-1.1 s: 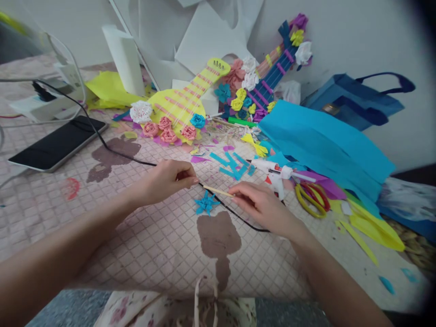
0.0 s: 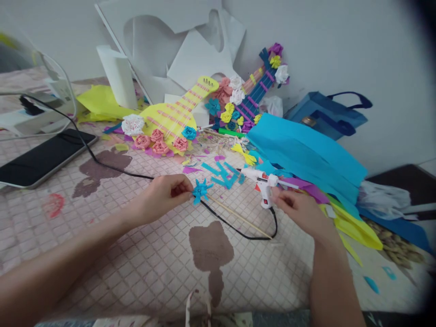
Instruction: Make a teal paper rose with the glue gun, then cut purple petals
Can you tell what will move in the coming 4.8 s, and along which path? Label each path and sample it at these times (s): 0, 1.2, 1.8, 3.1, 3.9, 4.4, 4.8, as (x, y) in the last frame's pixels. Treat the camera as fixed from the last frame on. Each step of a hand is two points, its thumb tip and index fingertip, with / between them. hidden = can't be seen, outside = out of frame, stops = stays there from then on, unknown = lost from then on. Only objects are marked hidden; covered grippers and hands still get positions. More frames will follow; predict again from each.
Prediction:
white hot glue gun: (262, 182) (271, 172) (272, 171) (291, 169) (293, 170) (295, 169) (297, 170)
bunch of teal paper strips: (222, 174) (222, 174) (235, 177) (228, 179) (233, 177) stops
left hand: (191, 195)/(190, 197) (190, 190)/(190, 192) (240, 191)/(237, 183) (221, 174)/(224, 172) (223, 180)/(224, 177) (226, 180)/(229, 165) (224, 170)/(222, 170)
right hand: (270, 197)/(279, 208) (263, 185)/(268, 191) (264, 184)/(265, 193) (281, 178)/(280, 188) (282, 179)/(281, 188) (284, 179)/(282, 188) (286, 177)/(284, 187)

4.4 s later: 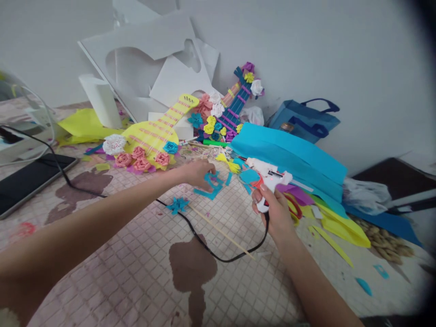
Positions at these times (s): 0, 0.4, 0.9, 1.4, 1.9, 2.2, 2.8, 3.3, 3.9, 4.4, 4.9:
white hot glue gun: (268, 176) (270, 176) (271, 176) (268, 177) (267, 177) (268, 176) (268, 176) (270, 174) (257, 171) (247, 166) (247, 172)
bunch of teal paper strips: (213, 186) (214, 185) (219, 179) (208, 173) (208, 173) (208, 173) (213, 174) (222, 175) (208, 169) stops
left hand: (210, 191)/(213, 176) (209, 181)/(207, 181) (221, 195)/(221, 171) (192, 182)/(194, 174) (174, 187)/(177, 177) (185, 187)/(187, 188) (202, 171)/(204, 173) (229, 178)/(227, 172) (208, 152)/(208, 159) (211, 162)/(206, 163) (208, 160)/(204, 162)
right hand: (260, 186)/(261, 195) (261, 185)/(262, 194) (263, 185)/(263, 193) (260, 185)/(261, 195) (259, 185)/(257, 190) (260, 186)/(260, 192) (260, 185)/(260, 193) (262, 184)/(263, 194) (251, 179)/(249, 188) (242, 173)/(242, 185) (241, 178)/(241, 189)

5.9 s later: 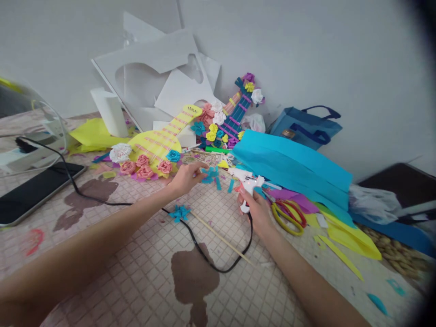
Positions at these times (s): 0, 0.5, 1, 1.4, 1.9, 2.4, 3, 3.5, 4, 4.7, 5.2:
white hot glue gun: (247, 182) (246, 182) (246, 184) (244, 184) (242, 185) (242, 186) (242, 185) (241, 186) (242, 191) (227, 213) (227, 213)
teal paper flower in progress: (180, 213) (180, 213) (180, 213) (180, 213) (180, 213) (180, 213) (180, 213) (180, 213) (182, 212) (181, 204) (182, 206)
left hand: (206, 175)/(208, 170) (201, 176)/(201, 175) (200, 179)/(200, 176) (193, 178)/(191, 185) (201, 175)/(190, 184) (210, 181)/(201, 183) (204, 175)/(197, 183) (176, 190)/(174, 176) (182, 222)/(184, 207) (176, 211)/(182, 200) (178, 211)/(184, 202)
right hand: (241, 188)/(240, 198) (241, 190)/(241, 200) (239, 192)/(241, 202) (237, 194)/(239, 202) (235, 197)/(237, 204) (235, 197)/(238, 205) (235, 197)/(238, 206) (235, 198)/(238, 206) (233, 204)/(235, 211) (224, 226)/(226, 226) (222, 227)/(225, 226)

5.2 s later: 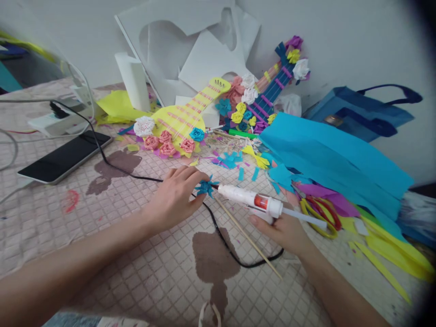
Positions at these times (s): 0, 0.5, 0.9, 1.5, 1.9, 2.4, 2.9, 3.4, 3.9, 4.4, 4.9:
white hot glue gun: (255, 202) (251, 206) (250, 207) (250, 208) (253, 208) (249, 209) (249, 210) (250, 208) (271, 180) (277, 180) (279, 182)
teal paper flower in progress: (206, 187) (207, 187) (208, 185) (207, 185) (207, 184) (207, 185) (207, 184) (206, 184) (202, 185) (201, 187) (205, 199)
left hand: (201, 192)/(209, 183) (203, 191)/(208, 184) (204, 190)/(209, 183) (204, 191)/(208, 184) (204, 189)/(208, 182) (205, 190)/(208, 184) (204, 190)/(208, 182) (204, 190)/(207, 182) (201, 191)/(204, 182) (199, 192)/(201, 182) (202, 207)/(206, 196)
right hand: (250, 215)/(252, 215) (248, 216)/(251, 218) (247, 216)/(250, 216) (247, 216)/(253, 221) (248, 216)/(255, 222) (246, 217)/(251, 221) (245, 218)/(251, 221) (247, 216)/(255, 222) (262, 193)/(263, 195) (269, 191)/(272, 193) (275, 199)/(272, 194)

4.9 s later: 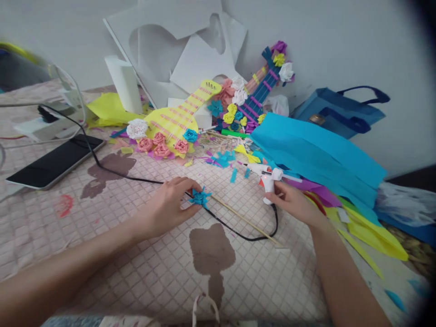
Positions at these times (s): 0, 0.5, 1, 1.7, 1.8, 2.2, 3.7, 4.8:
white hot glue gun: (268, 177) (269, 179) (275, 181) (275, 181) (275, 181) (275, 181) (289, 168) (266, 173)
teal paper flower in progress: (200, 197) (201, 200) (202, 199) (199, 192) (199, 196) (206, 224) stops
wooden skewer: (247, 221) (247, 221) (247, 221) (225, 224) (229, 211) (236, 196) (302, 169) (271, 178)
bunch of teal paper strips: (225, 159) (225, 159) (225, 159) (225, 159) (225, 159) (225, 159) (225, 161) (218, 152)
left hand: (197, 204)/(201, 194) (198, 205)/(203, 196) (201, 203)/(204, 194) (196, 198)/(199, 188) (197, 202)/(200, 191) (200, 230)/(210, 221) (239, 170)/(243, 159) (208, 173)/(208, 174)
right hand: (265, 194)/(263, 190) (267, 192)/(267, 193) (268, 207)/(274, 217) (236, 236)/(243, 238) (240, 220)/(245, 225) (240, 207)/(247, 209) (283, 178)/(283, 178) (267, 187)/(267, 183)

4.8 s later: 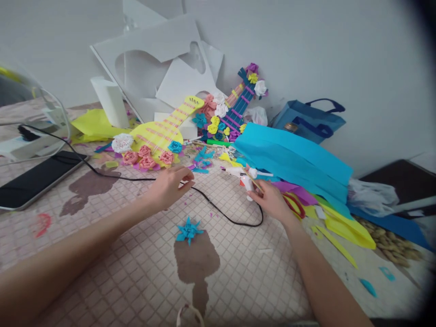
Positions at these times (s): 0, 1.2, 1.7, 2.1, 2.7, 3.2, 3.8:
wooden skewer: (253, 183) (223, 198) (206, 214) (201, 221) (201, 229) (193, 243) (204, 228)
left hand: (192, 182)/(192, 183) (180, 188)/(164, 201) (176, 229)/(180, 227) (176, 229)/(175, 231) (186, 233)/(189, 228) (179, 247)/(188, 239) (178, 222)/(185, 220)
right hand: (249, 192)/(250, 187) (230, 205)/(230, 209) (218, 218)/(215, 219) (213, 225)/(208, 222) (212, 232)/(208, 234) (204, 245)/(204, 248) (209, 233)/(209, 233)

